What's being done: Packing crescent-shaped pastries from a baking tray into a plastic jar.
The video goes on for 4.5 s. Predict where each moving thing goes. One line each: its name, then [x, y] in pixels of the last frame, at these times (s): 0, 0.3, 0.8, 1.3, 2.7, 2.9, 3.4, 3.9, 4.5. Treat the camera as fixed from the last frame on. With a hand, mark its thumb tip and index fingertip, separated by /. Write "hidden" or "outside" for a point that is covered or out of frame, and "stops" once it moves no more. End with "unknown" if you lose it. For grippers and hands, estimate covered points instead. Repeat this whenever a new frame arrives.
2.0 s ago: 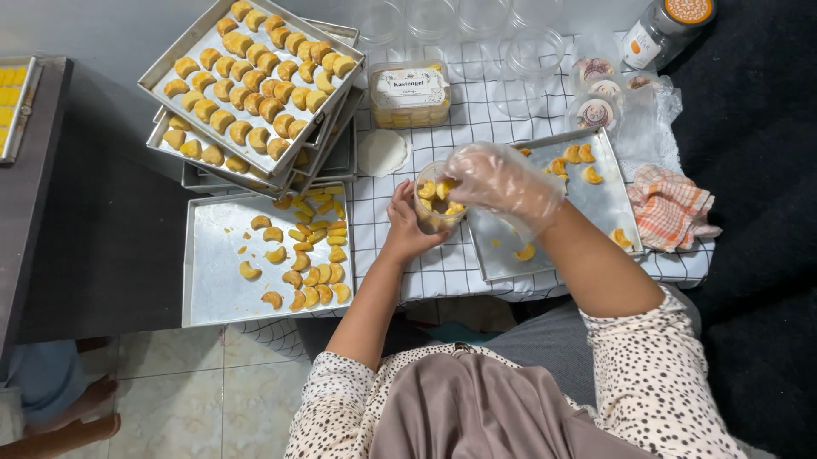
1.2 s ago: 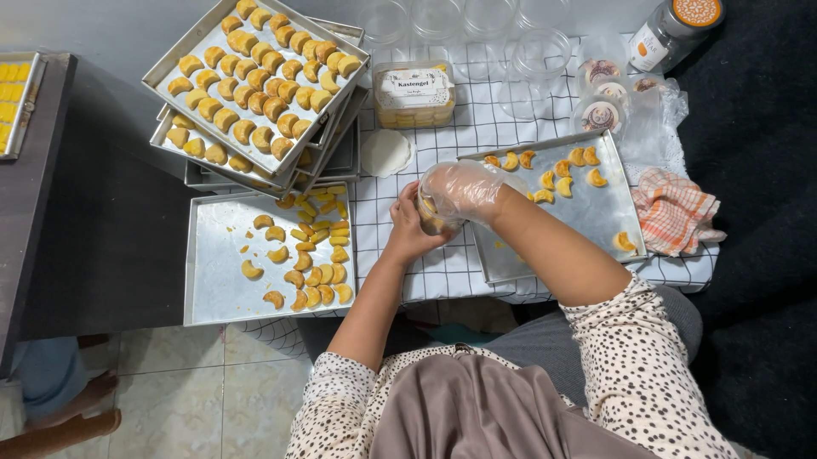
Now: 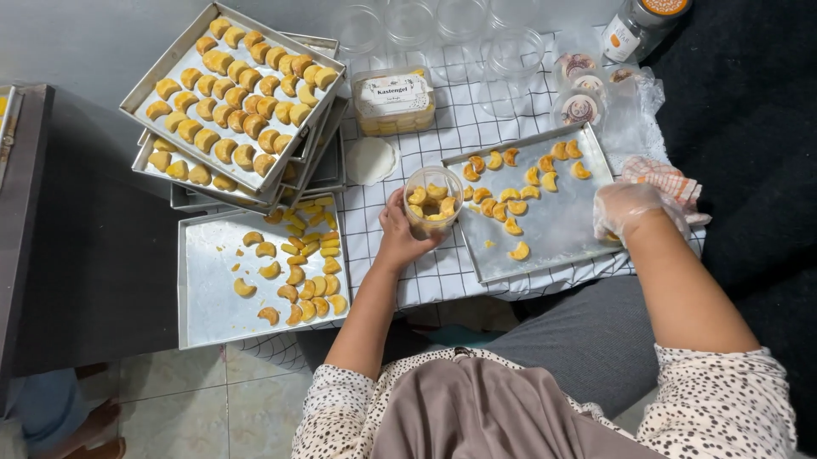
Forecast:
golden crescent pastry: [611, 235] [587, 213] [548, 180] [538, 213] [412, 200] [410, 198] hidden hidden hidden
right hand: [606, 216]/[607, 220] [598, 216]/[600, 220] [558, 194]/[549, 188] [545, 220]/[543, 209] [430, 206]/[427, 206] [418, 201]/[415, 204] [440, 150]/[451, 157] [469, 184]/[472, 180] [474, 175]/[476, 178]

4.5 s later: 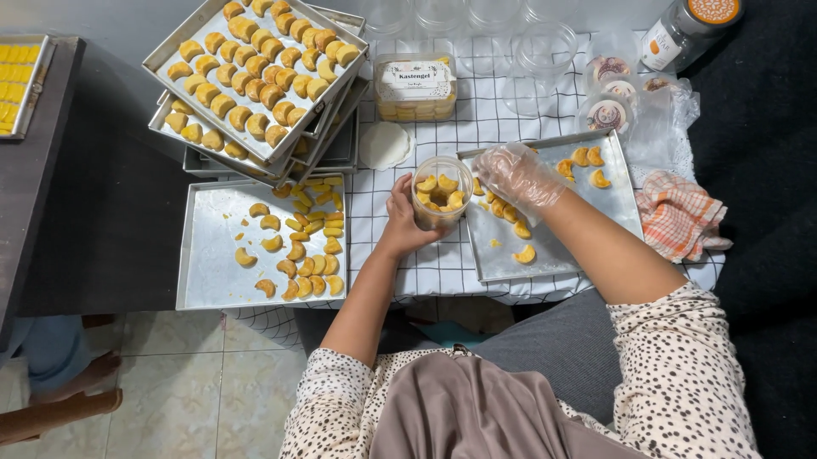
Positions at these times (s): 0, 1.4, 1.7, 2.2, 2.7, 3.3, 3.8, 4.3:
golden crescent pastry: [477, 186] [437, 193] hidden hidden hidden hidden hidden hidden
golden crescent pastry: [521, 196] [521, 196] [521, 196] [521, 196] [521, 196] [521, 196] [516, 191] [448, 194]
right hand: [490, 173]/[492, 176] [443, 201]/[442, 194] [443, 214]/[445, 207] [444, 207]/[441, 207] [449, 168]/[459, 173] [528, 195]/[522, 190] [525, 191]/[522, 188] [456, 186]/[456, 188]

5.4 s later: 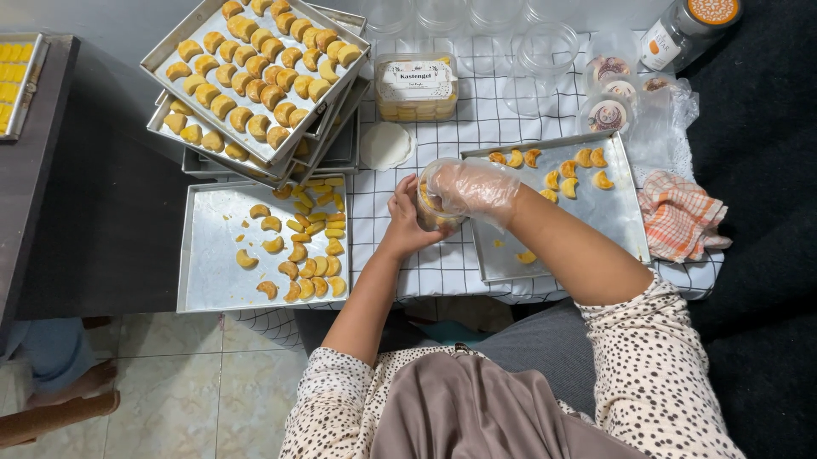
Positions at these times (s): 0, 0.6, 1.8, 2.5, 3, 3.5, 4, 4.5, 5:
golden crescent pastry: [516, 217] [516, 217] [518, 196] [437, 199] hidden hidden hidden hidden hidden
right hand: [432, 204]/[429, 206] [529, 188]/[527, 182] [530, 200]/[526, 195] [451, 195]/[446, 197] [453, 196]/[447, 201] [452, 180]/[447, 187] [579, 158]/[573, 155] [552, 192]/[551, 184] [545, 190]/[547, 186]

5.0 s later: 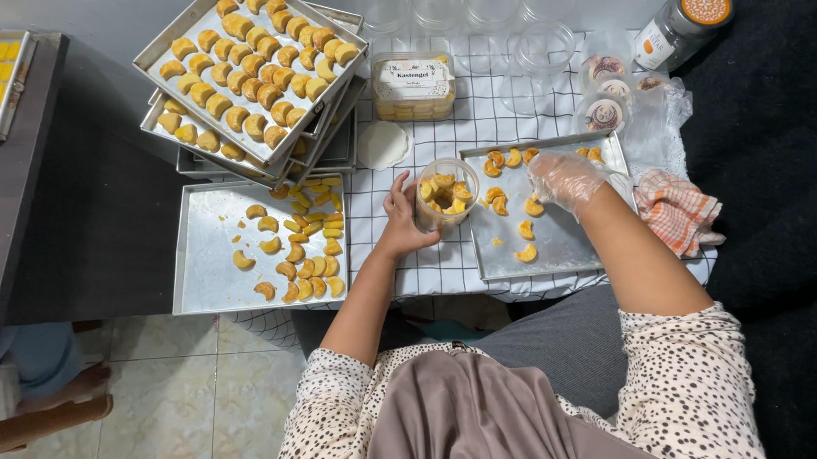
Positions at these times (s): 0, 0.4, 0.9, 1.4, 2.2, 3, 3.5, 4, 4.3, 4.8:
golden crescent pastry: [536, 194] [485, 172] [430, 201] hidden hidden hidden hidden hidden hidden hidden
golden crescent pastry: [534, 207] [534, 207] [534, 207] [534, 207] [534, 207] [534, 207] [529, 204] [523, 199] [520, 200] [442, 187]
right hand: [539, 191]/[542, 187] [495, 169]/[487, 168] [442, 193]/[440, 191] [440, 207]/[438, 205] [441, 191]/[441, 194] [556, 197]/[560, 201] [524, 196]/[531, 199] [534, 201]/[527, 194] [525, 200]/[521, 193] [438, 182]/[435, 183]

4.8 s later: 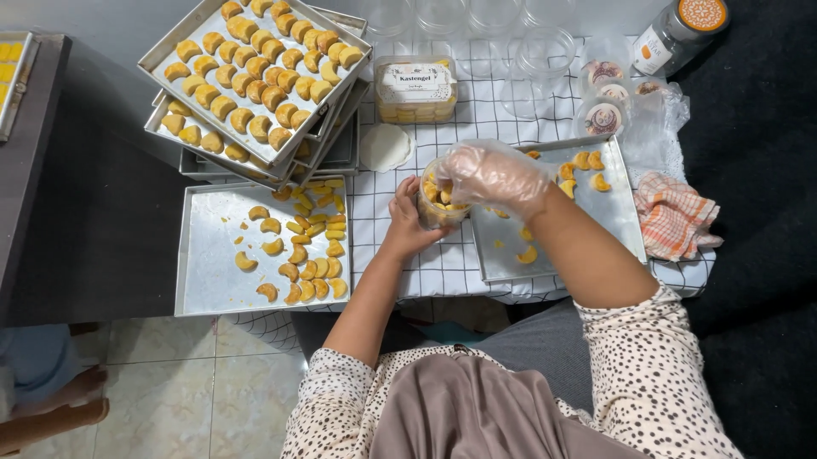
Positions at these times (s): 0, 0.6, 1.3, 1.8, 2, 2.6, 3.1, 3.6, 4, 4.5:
golden crescent pastry: [567, 187] [567, 187] [567, 187] [567, 187] [552, 195] [549, 198] [544, 202] [543, 205] [542, 209] [433, 194]
right hand: [442, 183]/[438, 184] [452, 205]/[446, 200] [512, 145]/[515, 148] [585, 196]/[582, 197] [566, 193]/[561, 197] [558, 203]/[555, 195] [553, 206]/[553, 196] [549, 201]/[551, 193] [544, 200]/[545, 196] [449, 193]/[451, 194]

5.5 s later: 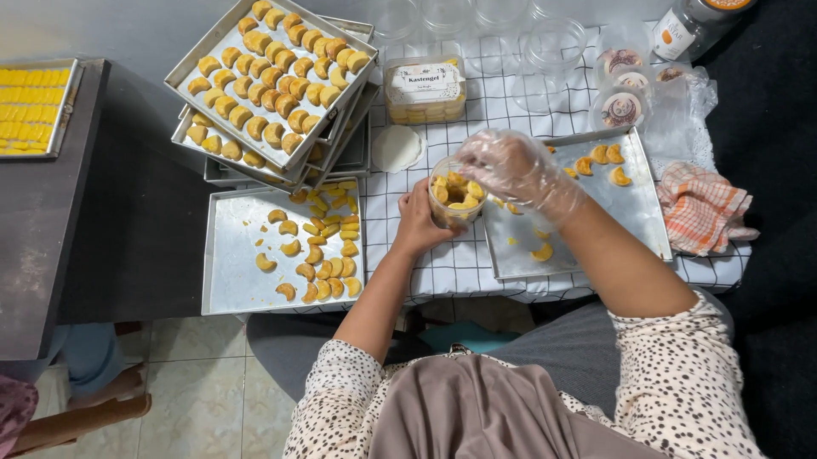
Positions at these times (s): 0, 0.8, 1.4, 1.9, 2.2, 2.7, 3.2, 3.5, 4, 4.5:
golden crescent pastry: [569, 172] [569, 172] [553, 175] [556, 179] [486, 179] [442, 202] hidden hidden hidden hidden
right hand: [462, 168]/[467, 166] [606, 129]/[597, 124] [551, 171]/[549, 167] [547, 171]/[559, 170] [482, 179]/[483, 171] [445, 207]/[446, 204] [443, 188]/[456, 200] [440, 194]/[448, 204] [570, 137]/[565, 134] [636, 154]/[610, 140]

